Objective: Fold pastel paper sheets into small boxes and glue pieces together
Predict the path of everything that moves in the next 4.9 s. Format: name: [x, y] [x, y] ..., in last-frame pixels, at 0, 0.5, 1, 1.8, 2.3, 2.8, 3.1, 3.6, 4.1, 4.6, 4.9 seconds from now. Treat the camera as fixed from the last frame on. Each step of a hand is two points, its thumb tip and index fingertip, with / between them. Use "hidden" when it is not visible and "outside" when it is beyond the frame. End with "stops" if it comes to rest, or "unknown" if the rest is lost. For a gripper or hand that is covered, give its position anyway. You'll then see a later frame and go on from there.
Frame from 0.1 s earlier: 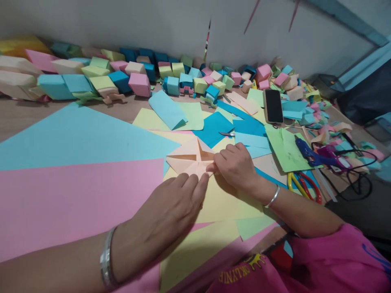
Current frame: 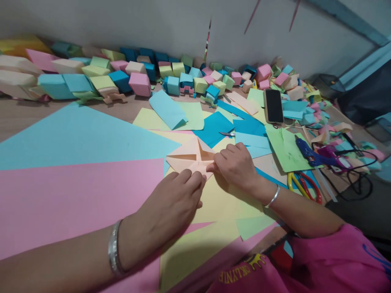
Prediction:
left hand: [198, 199]/[199, 194] [196, 199]/[198, 195] [194, 199]/[200, 188] [190, 198]/[196, 190] [192, 197]/[203, 189] [193, 196]/[202, 192] [196, 192]/[192, 199] [183, 188]/[185, 198] [185, 185]/[187, 193] [188, 163]/[191, 161] [187, 160]/[191, 155]
right hand: [207, 163]/[221, 165] [205, 163]/[219, 163] [220, 192]/[206, 178] [220, 196]/[206, 183] [221, 185]/[211, 173] [219, 176]/[210, 167] [211, 179]/[205, 167] [208, 186]/[207, 178] [213, 174]/[214, 181] [213, 163]/[213, 167] [212, 163]/[214, 164]

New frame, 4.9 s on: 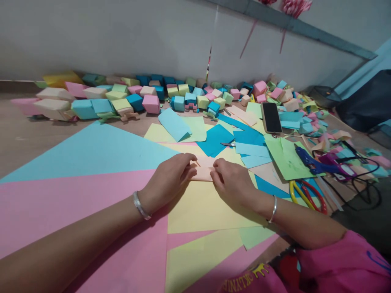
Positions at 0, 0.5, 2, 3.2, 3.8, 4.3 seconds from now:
peach folded paper: [203, 169] [203, 168] [205, 158] [204, 155] [203, 164] [205, 165]
left hand: [192, 169]/[196, 164] [192, 168]/[197, 164] [200, 164]/[193, 171] [197, 160]/[192, 168] [193, 161]/[191, 158] [193, 161]/[194, 163]
right hand: [215, 171]/[216, 172] [214, 171]/[215, 164] [214, 170]/[218, 165] [219, 159]/[221, 157] [219, 164]/[211, 159] [227, 167]/[217, 167]

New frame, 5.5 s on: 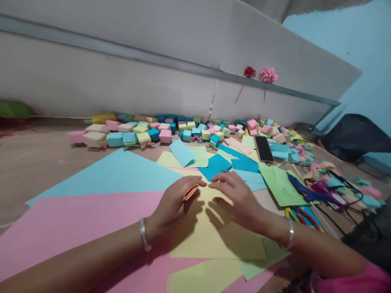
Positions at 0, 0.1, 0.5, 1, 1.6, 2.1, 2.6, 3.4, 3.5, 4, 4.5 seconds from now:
peach folded paper: [191, 193] [190, 183] [180, 174] [182, 178] [188, 175] [188, 171] [191, 176] [187, 172] [186, 173] [178, 188] [177, 186]
left hand: [198, 189]/[207, 184] [191, 182]/[198, 177] [183, 175]/[190, 170] [186, 179]/[187, 185] [190, 181]/[191, 193] [189, 176]/[199, 183] [192, 180]/[199, 191] [184, 172]/[193, 170] [184, 172]/[188, 166] [183, 167]/[181, 175] [187, 170]/[182, 171]
right hand: [215, 194]/[207, 187] [225, 179]/[213, 175] [194, 168]/[181, 176] [190, 171]/[191, 176] [195, 169]/[195, 172] [198, 161]/[197, 159] [190, 165]/[196, 169] [185, 165]/[197, 168] [184, 167]/[196, 170] [185, 168]/[188, 175] [185, 172]/[187, 174]

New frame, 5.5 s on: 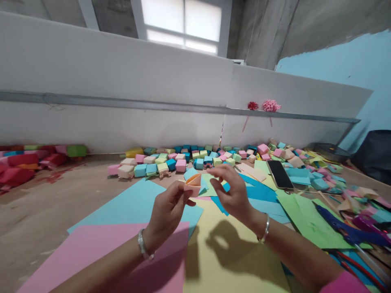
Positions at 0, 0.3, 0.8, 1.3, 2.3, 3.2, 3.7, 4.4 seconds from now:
peach folded paper: [193, 185] [199, 189] [200, 191] [195, 189] [201, 197] [193, 192] [200, 179] [222, 196]
left hand: [190, 190]/[192, 192] [195, 194]/[197, 197] [194, 194]/[197, 192] [190, 193]/[194, 194] [206, 203]/[209, 203] [194, 169]/[192, 173] [205, 175]/[202, 182] [220, 209]/[218, 192]
right hand: [212, 182]/[205, 177] [215, 183]/[204, 183] [210, 188]/[206, 194] [203, 198]/[203, 194] [203, 192]/[209, 199] [198, 178]/[206, 184] [205, 167]/[210, 172] [236, 191]/[229, 177]

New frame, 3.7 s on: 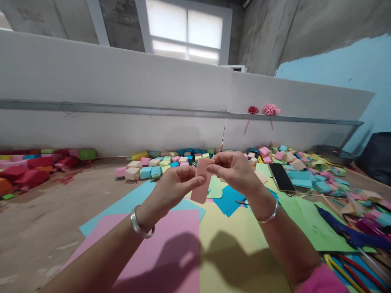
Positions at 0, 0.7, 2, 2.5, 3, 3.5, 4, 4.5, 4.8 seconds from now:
peach folded paper: [202, 180] [223, 196] [226, 231] [228, 231] [229, 234] [230, 232] [228, 236] stops
left hand: [207, 176]/[204, 183] [221, 208]/[219, 192] [213, 238]/[214, 249] [212, 243]/[214, 257] [216, 246]/[213, 259] [217, 256]/[219, 268] [213, 257]/[220, 265] [227, 255]/[231, 245] [222, 259]/[227, 241]
right hand: [207, 168]/[211, 173] [236, 192]/[230, 179] [236, 229]/[233, 232] [238, 250]/[231, 247] [252, 257]/[251, 261] [238, 252]/[230, 246] [228, 255]/[230, 227] [232, 249]/[231, 228] [236, 243]/[235, 225]

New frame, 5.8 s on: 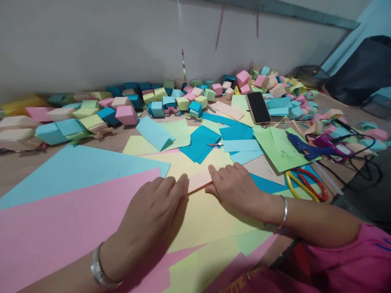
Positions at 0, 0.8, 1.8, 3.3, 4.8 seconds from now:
peach folded paper: [197, 182] [197, 180] [189, 182] [189, 181] [191, 186]
left hand: [183, 196]/[188, 186] [176, 199]/[180, 202] [169, 184]/[178, 182] [181, 207]/[189, 212] [179, 193]/[179, 191]
right hand: [207, 190]/[211, 169] [206, 186]/[219, 178] [211, 181]/[213, 186] [204, 200]/[203, 188] [206, 181]/[205, 181]

